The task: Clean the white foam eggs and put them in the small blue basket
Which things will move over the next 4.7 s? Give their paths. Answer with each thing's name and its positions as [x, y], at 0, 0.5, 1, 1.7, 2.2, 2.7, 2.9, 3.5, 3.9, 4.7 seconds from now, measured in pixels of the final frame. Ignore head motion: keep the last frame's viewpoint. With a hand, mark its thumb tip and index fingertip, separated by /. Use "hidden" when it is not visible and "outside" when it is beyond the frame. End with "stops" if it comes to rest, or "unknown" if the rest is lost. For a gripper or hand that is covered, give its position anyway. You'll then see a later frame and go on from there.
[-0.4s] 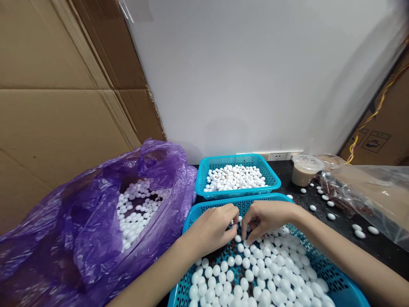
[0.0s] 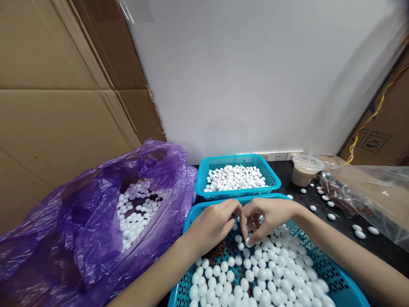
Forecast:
white foam egg: [248, 241] [239, 195] [239, 199] [242, 205] [241, 207] [239, 207] [239, 206] [240, 198] hidden hidden
left hand: [231, 218]/[240, 217] [237, 208]/[238, 207] [239, 210]/[239, 202] [240, 214]/[243, 203] [240, 212]/[241, 206] [237, 209]/[239, 207] [237, 210]/[239, 209] [239, 210]/[240, 202] [231, 204]/[233, 204] [228, 233]/[230, 235]
right hand: [255, 249]/[249, 242] [242, 196]/[238, 194] [242, 199]/[237, 199] [245, 208]/[241, 202] [245, 207]/[240, 204] [243, 206]/[238, 203] [243, 207]/[238, 203] [243, 200]/[238, 195] [249, 174]/[248, 168] [242, 221]/[240, 223]

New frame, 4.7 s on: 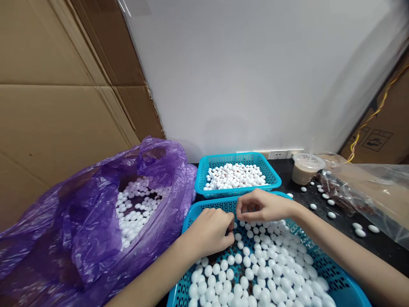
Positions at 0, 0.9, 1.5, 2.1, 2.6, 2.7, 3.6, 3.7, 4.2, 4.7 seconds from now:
white foam egg: [242, 223] [243, 219] [246, 191] [242, 191] [241, 196] [241, 197] [243, 203] [244, 207] [244, 211] [244, 212]
left hand: [227, 231]/[230, 233] [229, 232]/[235, 230] [235, 212]/[240, 210] [239, 208]/[237, 210] [242, 210]/[239, 210] [242, 210]/[239, 210] [244, 212]/[244, 198] [245, 215]/[245, 202] [245, 217]/[250, 207] [244, 215]/[246, 208]
right hand: [241, 220]/[240, 221] [245, 224]/[244, 218] [246, 192]/[247, 190] [244, 193]/[241, 191] [243, 196]/[238, 192] [243, 197]/[240, 195] [246, 206]/[240, 199] [247, 208]/[238, 195] [249, 211]/[242, 199] [247, 210]/[249, 196]

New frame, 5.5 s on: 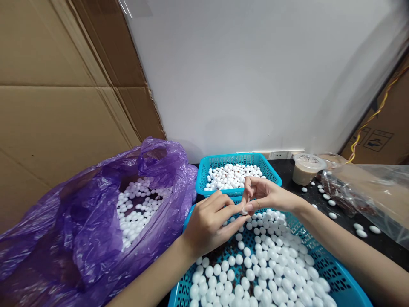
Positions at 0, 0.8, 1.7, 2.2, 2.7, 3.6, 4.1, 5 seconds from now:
left hand: [245, 216]/[245, 209] [244, 215]/[250, 202] [242, 213]/[250, 208] [242, 216]/[252, 209] [243, 216]/[251, 213] [242, 217]/[249, 218] [240, 235]/[238, 237] [236, 248]/[238, 248]
right hand: [248, 209]/[252, 196] [249, 207]/[254, 196] [250, 207]/[255, 197] [250, 210]/[254, 198] [249, 210]/[255, 199] [250, 183]/[251, 177] [246, 220]/[243, 218] [254, 236]/[244, 238]

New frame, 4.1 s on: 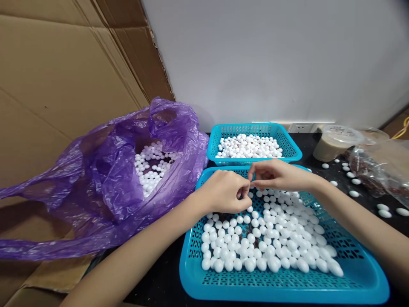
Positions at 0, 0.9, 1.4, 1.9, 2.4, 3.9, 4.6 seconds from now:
white foam egg: hidden hidden [254, 208] [256, 194] [254, 188] [253, 164] [253, 164]
left hand: [245, 198]/[243, 200] [240, 208]/[242, 209] [244, 208]/[247, 208] [248, 200]/[257, 198] [254, 192]/[260, 189] [253, 176]/[249, 173] [254, 175]/[248, 170]
right hand: [253, 186]/[250, 183] [259, 200]/[249, 201] [260, 212]/[254, 207] [261, 196]/[256, 193] [258, 192]/[254, 187] [257, 164]/[251, 163] [257, 165]/[251, 164]

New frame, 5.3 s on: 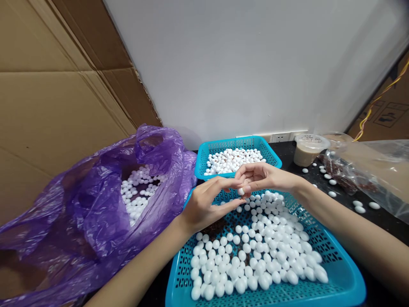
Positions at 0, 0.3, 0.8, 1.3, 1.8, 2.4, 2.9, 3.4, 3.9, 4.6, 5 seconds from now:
white foam egg: [241, 191] [243, 193] [241, 193] [241, 195] [241, 193] [242, 195] [241, 193] [241, 185] [242, 167] hidden hidden
left hand: [242, 201]/[241, 187] [243, 203]/[242, 189] [241, 200]/[240, 192] [243, 203]/[244, 188] [240, 200]/[242, 186] [240, 201]/[244, 186] [241, 201]/[240, 181] [241, 200]/[242, 179] [235, 209]/[241, 208] [233, 221]/[233, 223] [233, 222]/[234, 224]
right hand: [247, 192]/[237, 184] [248, 192]/[238, 185] [247, 193]/[237, 186] [248, 195]/[239, 186] [247, 196]/[239, 184] [247, 197]/[243, 186] [248, 197]/[242, 181] [246, 188]/[244, 176] [242, 169]/[242, 163] [254, 229]/[247, 222] [255, 237]/[247, 233]

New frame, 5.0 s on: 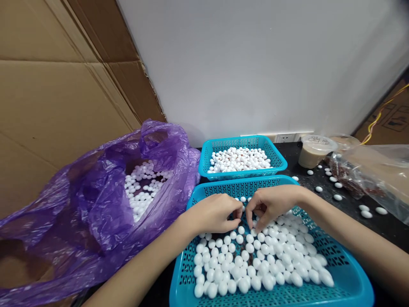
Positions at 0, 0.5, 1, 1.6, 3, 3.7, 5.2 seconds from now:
white foam egg: [254, 231] [257, 221] [245, 170] [242, 181] [240, 185] [240, 182] hidden
left hand: [237, 220]/[237, 223] [239, 206]/[242, 208] [240, 190]/[242, 187] [240, 189]/[240, 186] [237, 189]/[234, 184] [237, 186]/[245, 178] [239, 212]/[243, 211]
right hand: [259, 236]/[251, 231] [264, 227]/[255, 219] [248, 172]/[247, 168] [246, 184]/[240, 182] [244, 189]/[238, 187] [244, 186]/[237, 181] [246, 168]/[244, 161]

